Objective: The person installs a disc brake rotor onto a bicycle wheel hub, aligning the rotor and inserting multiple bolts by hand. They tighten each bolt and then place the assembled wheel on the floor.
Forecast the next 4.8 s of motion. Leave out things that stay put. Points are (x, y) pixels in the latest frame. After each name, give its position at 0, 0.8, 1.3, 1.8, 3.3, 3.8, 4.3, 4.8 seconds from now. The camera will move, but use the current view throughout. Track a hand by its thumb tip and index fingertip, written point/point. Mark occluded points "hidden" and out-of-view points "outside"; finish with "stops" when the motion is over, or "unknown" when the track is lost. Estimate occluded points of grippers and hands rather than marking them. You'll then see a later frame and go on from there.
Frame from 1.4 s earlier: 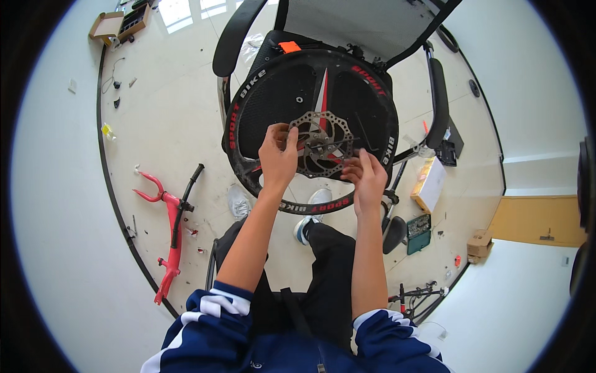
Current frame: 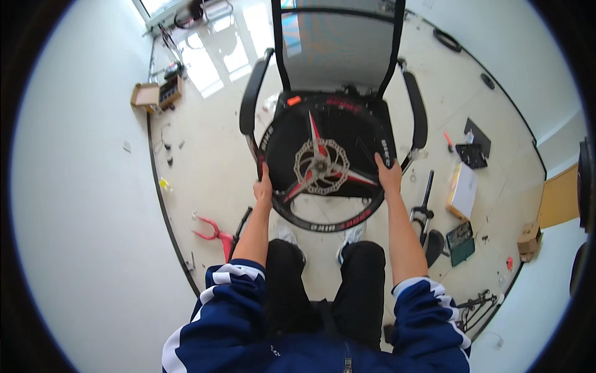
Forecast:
black three-spoke bicycle wheel with disc rotor: (322, 165) (503, 73) (239, 240) (192, 253) (228, 266) stops
right hand: (370, 154)/(377, 163) (530, 269)/(510, 272) (339, 318)/(364, 311) (193, 291)/(202, 292) (242, 260)/(250, 251) (272, 250)/(266, 250) (437, 141)/(420, 139) (428, 359)/(418, 346)

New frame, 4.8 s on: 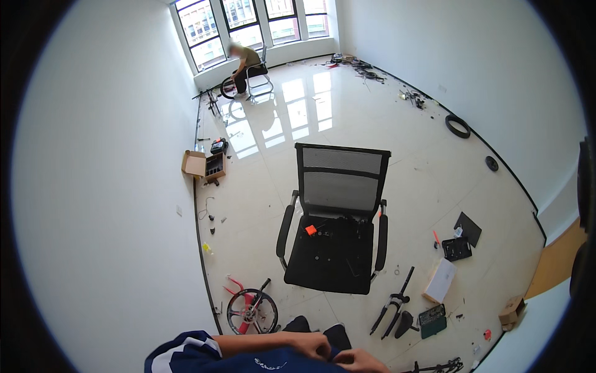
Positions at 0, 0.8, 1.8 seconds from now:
left hand: (322, 361)/(324, 360) (319, 372)/(320, 371) (272, 369)/(267, 364)
right hand: (335, 367)/(334, 362) outside outside

